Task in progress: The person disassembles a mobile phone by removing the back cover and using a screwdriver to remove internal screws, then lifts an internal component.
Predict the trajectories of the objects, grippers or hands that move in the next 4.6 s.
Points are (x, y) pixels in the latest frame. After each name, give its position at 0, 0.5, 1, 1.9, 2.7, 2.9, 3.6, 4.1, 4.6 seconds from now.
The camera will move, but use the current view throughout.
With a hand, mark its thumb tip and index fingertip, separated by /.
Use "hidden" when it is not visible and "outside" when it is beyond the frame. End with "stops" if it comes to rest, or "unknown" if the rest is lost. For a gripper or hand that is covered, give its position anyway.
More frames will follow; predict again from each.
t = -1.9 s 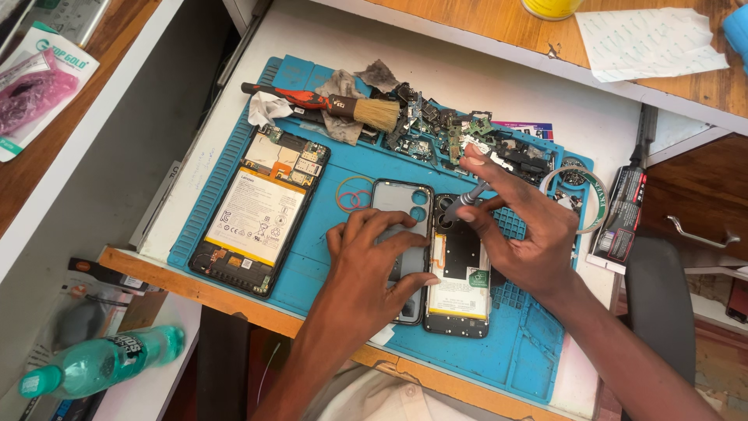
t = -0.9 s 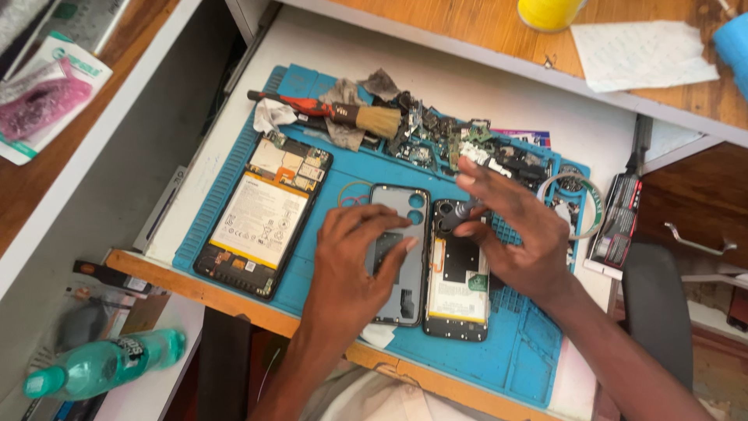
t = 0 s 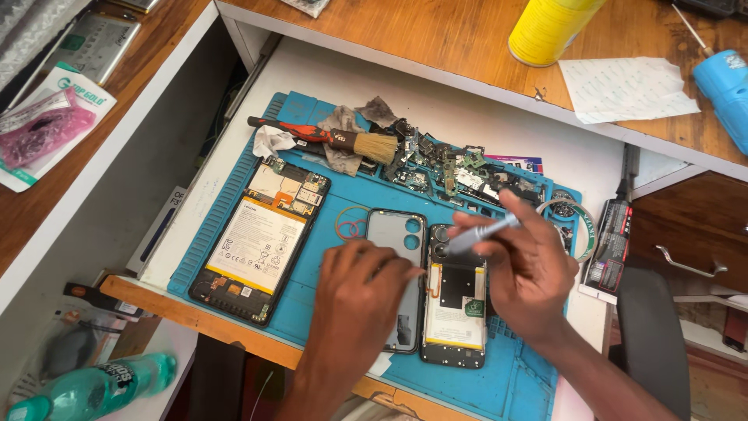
grey precision screwdriver: (482, 233) (462, 216) (451, 220) (466, 223) stops
left hand: (415, 278)/(407, 268) (403, 273)/(390, 262) (367, 258)/(370, 238) (339, 270)/(331, 257) (382, 263)/(383, 250) (381, 259)/(382, 245) (393, 266)/(388, 255) stops
right hand: (480, 245)/(501, 192) (461, 223)/(474, 177) (446, 230)/(448, 194) (503, 226)/(479, 187) (483, 235)/(473, 199) (480, 233)/(475, 195) (497, 226)/(476, 190) (498, 227)/(476, 191) (483, 232)/(476, 196)

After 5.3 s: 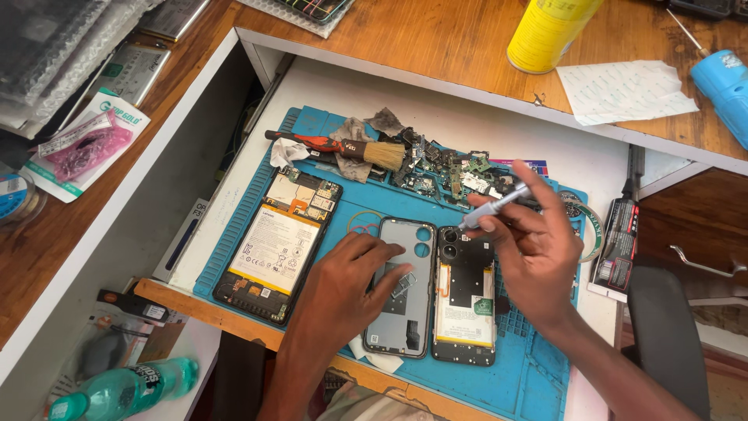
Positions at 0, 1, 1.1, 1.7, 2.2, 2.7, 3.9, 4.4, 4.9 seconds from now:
grey precision screwdriver: (492, 207) (490, 205) (488, 207) (468, 218) (472, 223) (478, 220) (481, 231) (503, 202) (490, 213)
left hand: (407, 272)/(398, 252) (405, 280)/(390, 278) (404, 280)/(389, 280) (403, 282)/(386, 280) (404, 273)/(388, 277) (405, 273)/(392, 272) (416, 291)/(405, 268) (406, 283)/(397, 276) (405, 284)/(392, 278)
right hand: (488, 221)/(516, 165) (487, 215)/(497, 169) (485, 219)/(493, 172) (491, 225)/(467, 194) (485, 228)/(473, 197) (521, 216)/(482, 183) (481, 245)/(506, 187) (496, 218)/(511, 159) (500, 227)/(493, 175)

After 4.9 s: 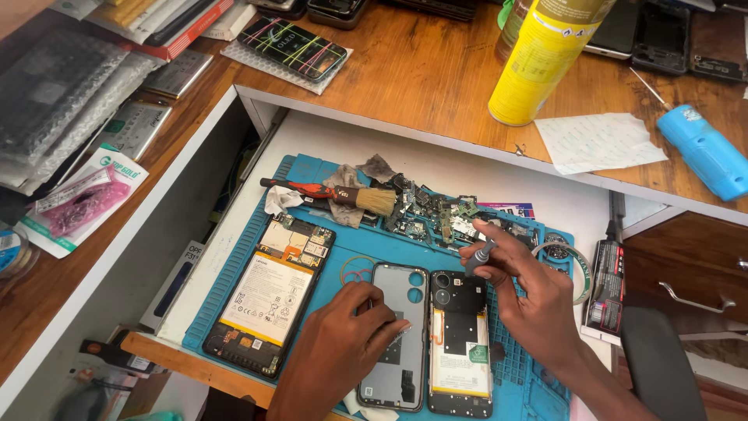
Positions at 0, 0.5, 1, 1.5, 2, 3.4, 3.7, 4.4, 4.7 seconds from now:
right hand: (491, 269)/(481, 220) (460, 286)/(468, 243) (487, 274)/(476, 242) (519, 254)/(485, 233) (524, 256)/(485, 232) (496, 260)/(496, 209) stops

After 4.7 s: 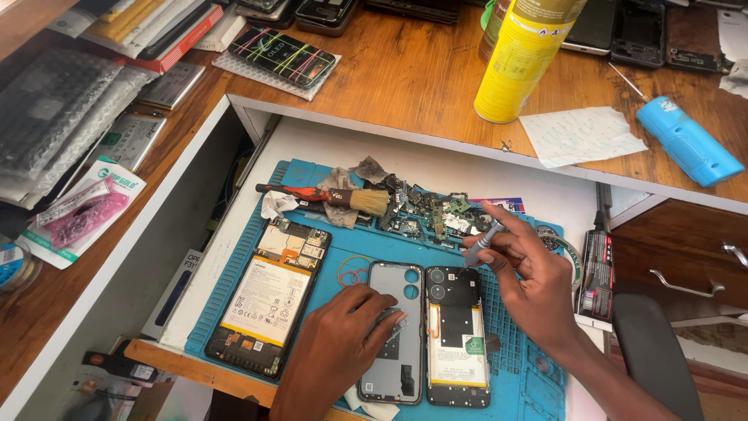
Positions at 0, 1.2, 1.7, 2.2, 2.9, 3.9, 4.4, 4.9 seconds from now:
grey precision screwdriver: (483, 243) (482, 245) (488, 240) (499, 234) (486, 240) (486, 241) (482, 242) (479, 252)
left hand: (396, 319)/(388, 306) (398, 320)/(390, 307) (437, 309)/(422, 299) (440, 279)/(453, 268) (440, 279)/(445, 269) (436, 273)/(441, 262) (432, 275)/(443, 262) (422, 272)/(442, 260)
right hand: (485, 254)/(487, 205) (482, 257)/(485, 209) (490, 249)/(497, 201) (497, 241)/(509, 195) (486, 250)/(489, 203) (482, 253)/(488, 205) (482, 253)/(488, 204) (482, 260)/(483, 217)

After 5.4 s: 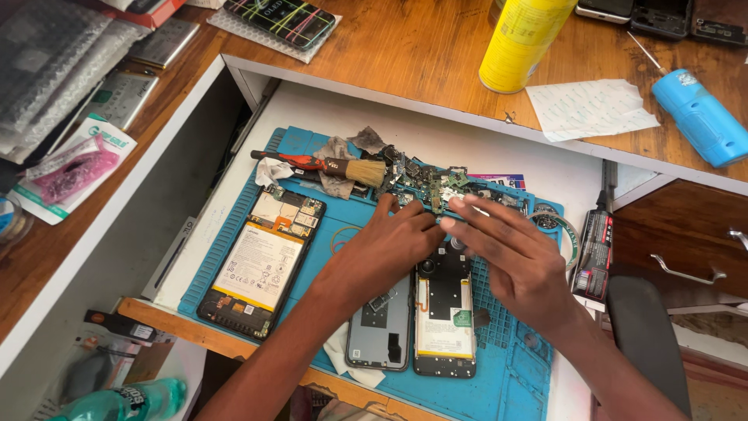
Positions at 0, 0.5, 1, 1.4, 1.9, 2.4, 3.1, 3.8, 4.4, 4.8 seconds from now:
grey precision screwdriver: (459, 241) (462, 235) (470, 223) (488, 212) (481, 213) (475, 217) (481, 213) (474, 216) stops
left hand: (412, 246)/(428, 241) (412, 246)/(426, 241) (431, 255)/(431, 247) (445, 258)/(444, 245) (439, 253)/(439, 242) (425, 241)/(429, 230) (442, 255)/(441, 242) (434, 252)/(439, 244) (431, 252)/(438, 247) (436, 252)/(440, 252)
right hand: (479, 241)/(453, 221) (504, 226)/(467, 199) (472, 238)/(474, 186) (484, 228)/(498, 172) (474, 232)/(482, 175) (471, 233)/(474, 179) (474, 232)/(486, 173) (472, 233)/(479, 176) stops

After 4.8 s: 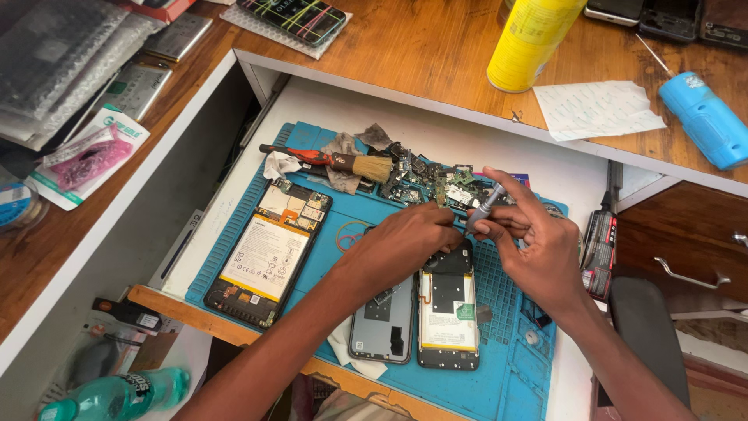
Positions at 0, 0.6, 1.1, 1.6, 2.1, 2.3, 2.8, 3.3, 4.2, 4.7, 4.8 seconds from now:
grey precision screwdriver: (484, 208) (485, 206) (483, 209) (474, 207) (461, 215) (457, 218) (441, 223) (451, 216) (458, 221) stops
left hand: (443, 246)/(447, 246) (435, 247)/(439, 236) (436, 232)/(441, 220) (386, 288)/(386, 275) (377, 285)/(383, 272) (382, 276)/(379, 267) (379, 271)/(378, 263) stops
right hand: (480, 226)/(488, 168) (482, 223)/(490, 165) (480, 227)/(488, 171) (470, 223)/(490, 166) (469, 226)/(471, 181) (463, 227)/(463, 183) (460, 229)/(429, 204) (475, 219)/(449, 188) (471, 224)/(468, 187) (473, 227)/(467, 190) (482, 225)/(467, 188)

